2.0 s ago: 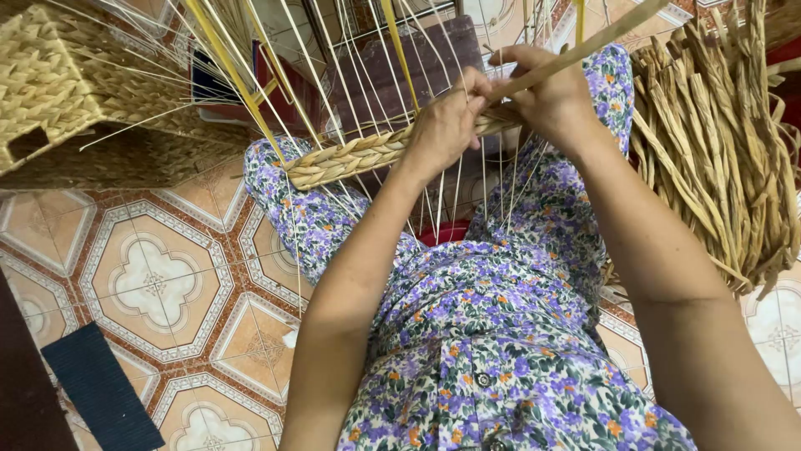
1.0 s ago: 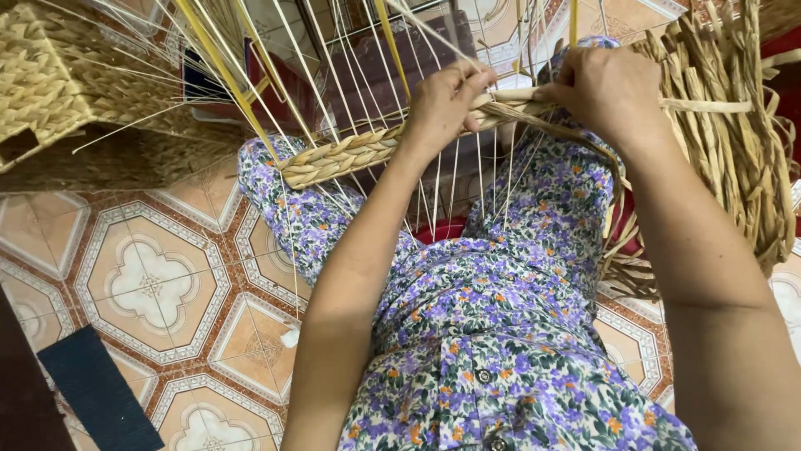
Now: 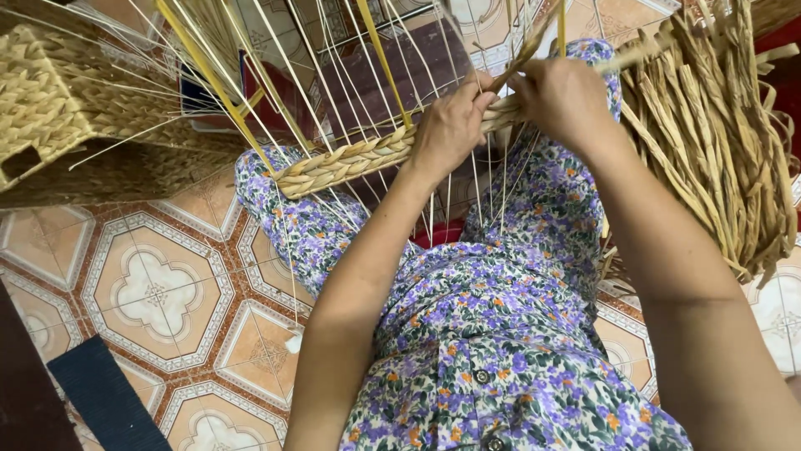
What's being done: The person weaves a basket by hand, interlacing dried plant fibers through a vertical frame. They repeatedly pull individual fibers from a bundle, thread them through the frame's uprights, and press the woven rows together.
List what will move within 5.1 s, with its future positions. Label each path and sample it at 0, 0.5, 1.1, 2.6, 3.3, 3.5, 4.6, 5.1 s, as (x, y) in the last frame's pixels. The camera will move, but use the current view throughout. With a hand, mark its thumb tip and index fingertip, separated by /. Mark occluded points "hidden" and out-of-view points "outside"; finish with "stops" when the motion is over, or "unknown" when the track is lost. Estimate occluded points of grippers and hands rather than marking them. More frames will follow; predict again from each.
short dried fiber strand: (588, 69) (582, 92) (564, 106) (608, 52) (597, 78) (586, 82) (639, 47) (597, 93)
left hand: (488, 94)/(489, 90) (485, 80)/(482, 80) (482, 76)/(489, 82) (509, 89)/(506, 97) (503, 100)/(496, 53) (528, 100)/(527, 73) (512, 82)/(516, 91) (531, 75)/(536, 79)
right hand: (515, 81)/(521, 83) (548, 76)/(539, 89) (564, 98)/(581, 89) (559, 73)/(563, 45) (545, 138)/(562, 115) (573, 103)/(579, 97) (586, 53)/(565, 59) (602, 84)/(612, 78)

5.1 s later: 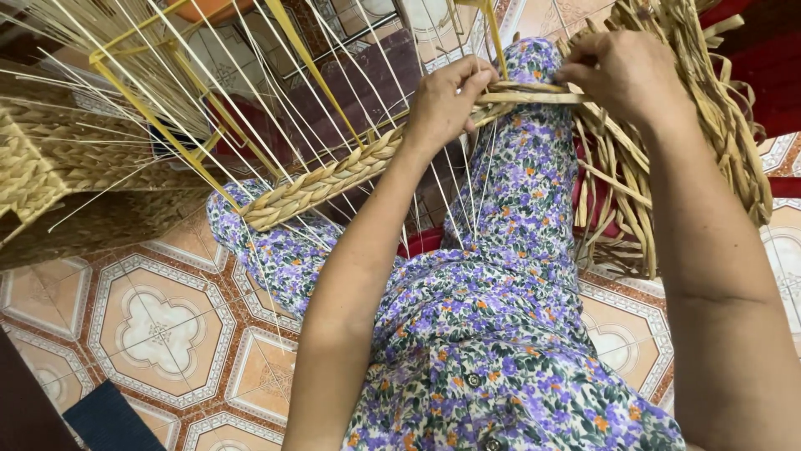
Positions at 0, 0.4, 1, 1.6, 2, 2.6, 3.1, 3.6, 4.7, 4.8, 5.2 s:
yellow wire basket frame with woven rows: (332, 119) (336, 118) (335, 114) (331, 111) (342, 105) (323, 122) (386, 124) (387, 102) (382, 90) stops
short dried fiber strand: (538, 96) (533, 102) (530, 72) (502, 66) (594, 40) (502, 50) stops
left hand: (488, 75)/(495, 78) (486, 72)/(498, 73) (508, 86)/(476, 34) (495, 75)/(493, 76) (431, 91)/(429, 65) (235, 231)/(214, 217) (287, 219)/(255, 203) (291, 224)/(263, 204) (156, 119)/(145, 123) stops
right hand: (560, 75)/(569, 67) (542, 95)/(544, 88) (547, 61)/(555, 56) (501, 51)/(487, 31) (576, 40)/(587, 24) (556, 129)/(548, 121) (537, 114)/(536, 82) (544, 112)/(547, 76) (529, 96)/(536, 54) stops

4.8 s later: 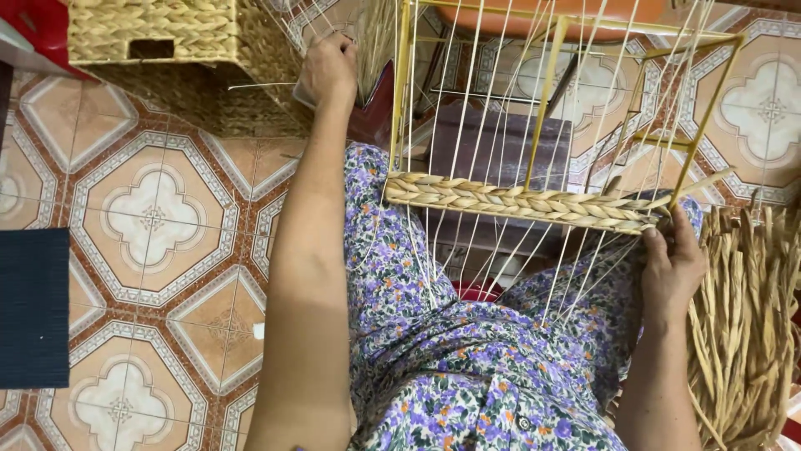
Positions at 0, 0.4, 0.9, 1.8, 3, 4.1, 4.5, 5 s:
yellow wire basket frame with woven rows: (536, 150) (541, 151) (525, 145) (564, 141) (560, 147) (604, 149) stops
thin white reed: (319, 23) (321, 13) outside hidden (546, 250) (639, 225) (579, 322) (583, 323)
right hand: (651, 232)/(676, 207) (657, 230)/(680, 203) (650, 219)/(676, 193) (666, 220)/(625, 195) (689, 187)/(678, 191) (691, 239)/(683, 235) (605, 265)/(591, 254) (595, 265)/(588, 256)

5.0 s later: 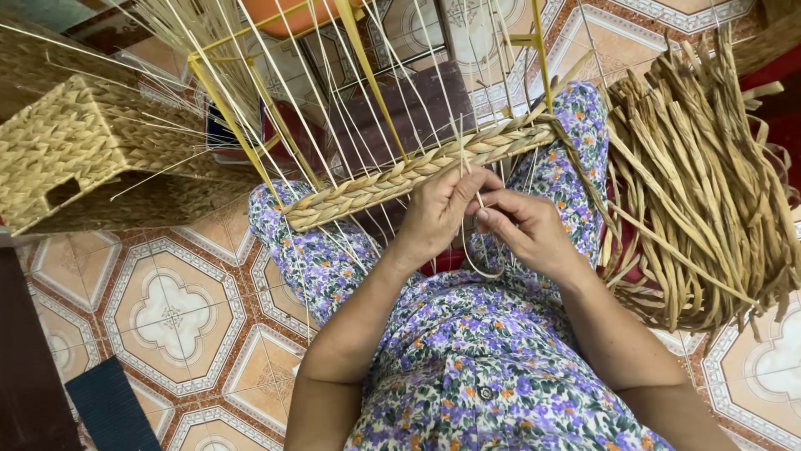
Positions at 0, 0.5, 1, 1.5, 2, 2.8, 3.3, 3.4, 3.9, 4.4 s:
thin white reed: (488, 276) (473, 164) (673, 120) (691, 128) (561, 89) (552, 92) hidden hidden hidden hidden
short dried fiber strand: (566, 78) (566, 78) (566, 78) (566, 78) (587, 57) (576, 70) (582, 77) (583, 78) (573, 95) (562, 111)
left hand: (474, 175)/(489, 175) (416, 116)/(444, 132) (494, 108)/(494, 87) (507, 108)/(517, 97) (547, 91)/(583, 70) (554, 88)/(579, 58) (551, 98)/(576, 61) (549, 99)/(575, 64) (538, 93)/(557, 76) (546, 114)/(547, 109)
right hand: (482, 214)/(475, 206) (534, 186)/(533, 190) (783, 135)/(771, 146) outside (566, 101)/(564, 106) (556, 100)/(554, 108) (567, 103)/(566, 90) (569, 106)/(566, 92) (558, 107)/(568, 97) (550, 142)/(572, 125)

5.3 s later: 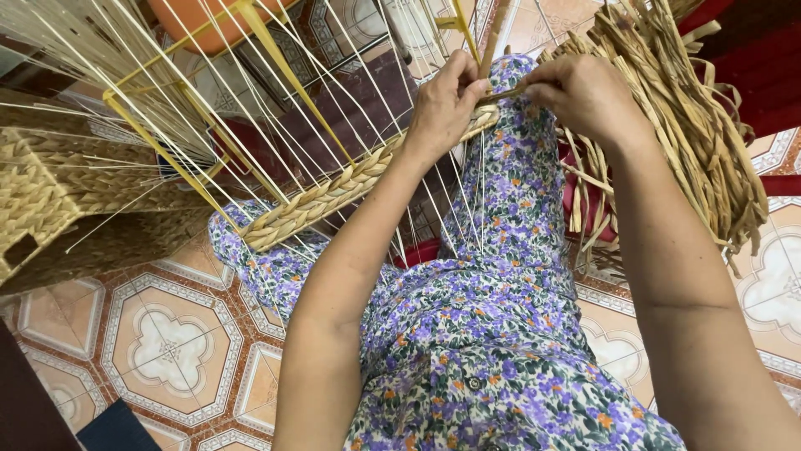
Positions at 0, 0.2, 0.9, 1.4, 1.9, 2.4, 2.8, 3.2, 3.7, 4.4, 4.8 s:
short dried fiber strand: (494, 38) (495, 38) (531, 38) (512, 95) (439, 69) (476, 67) (458, 104) (445, 100) stops
long dried fiber strand: hidden hidden hidden hidden hidden hidden hidden hidden (607, 126) (355, 147) (352, 163)
left hand: (486, 82)/(473, 84) (487, 82)/(473, 84) (465, 63)/(462, 63) (465, 109)/(459, 95) (453, 171)/(474, 170) (491, 90)/(493, 83) (447, 116)/(435, 114) (382, 147)/(383, 129) (521, 159)/(520, 115) (124, 166)/(139, 136) (234, 227)/(218, 198)
right hand: (530, 91)/(525, 86) (510, 84)/(518, 72) (501, 94)/(483, 57) (495, 87)/(487, 76) (470, 86)/(464, 76) (484, 72)/(479, 71) (473, 83)/(475, 83) (604, 86)/(617, 74) (615, 107)/(622, 100) (618, 180)/(615, 175) (530, 67)/(521, 60)

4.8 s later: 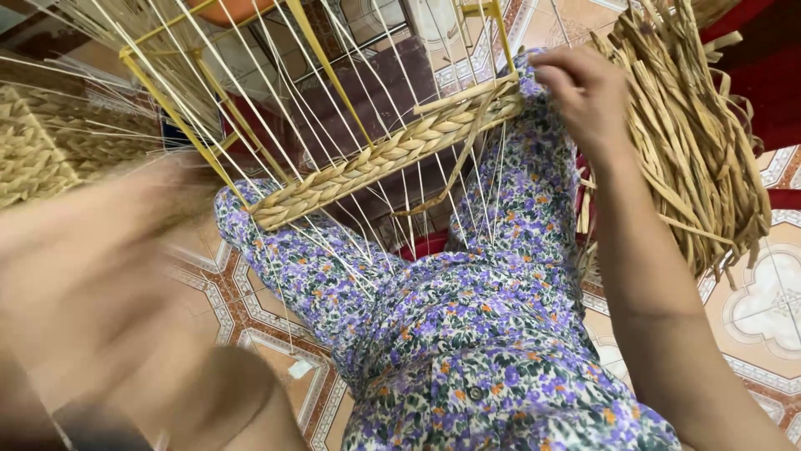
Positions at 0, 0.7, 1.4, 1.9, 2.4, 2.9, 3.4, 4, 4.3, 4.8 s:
long dried fiber strand: (361, 153) (354, 177) (358, 185) (310, 221) (354, 211) (350, 225) (289, 143) (343, 61) (279, 99) (293, 164)
left hand: (260, 203)/(246, 171) (489, 92)/(490, 85) (466, 147)/(470, 95) (434, 88)/(430, 85) (462, 64)/(477, 80) (453, 132)/(441, 90) (424, 112)/(425, 98) (460, 53)/(453, 60) (385, 56)/(414, 40) (401, 138)/(383, 121)
right hand: (546, 69)/(538, 62) (517, 96)/(519, 93) (494, 62)/(499, 60) (474, 83)/(475, 79) (483, 77)/(480, 80) (479, 76)/(481, 72) (460, 104)/(455, 87) (475, 76)/(473, 77) (461, 87)/(455, 92) (457, 87)/(459, 87)

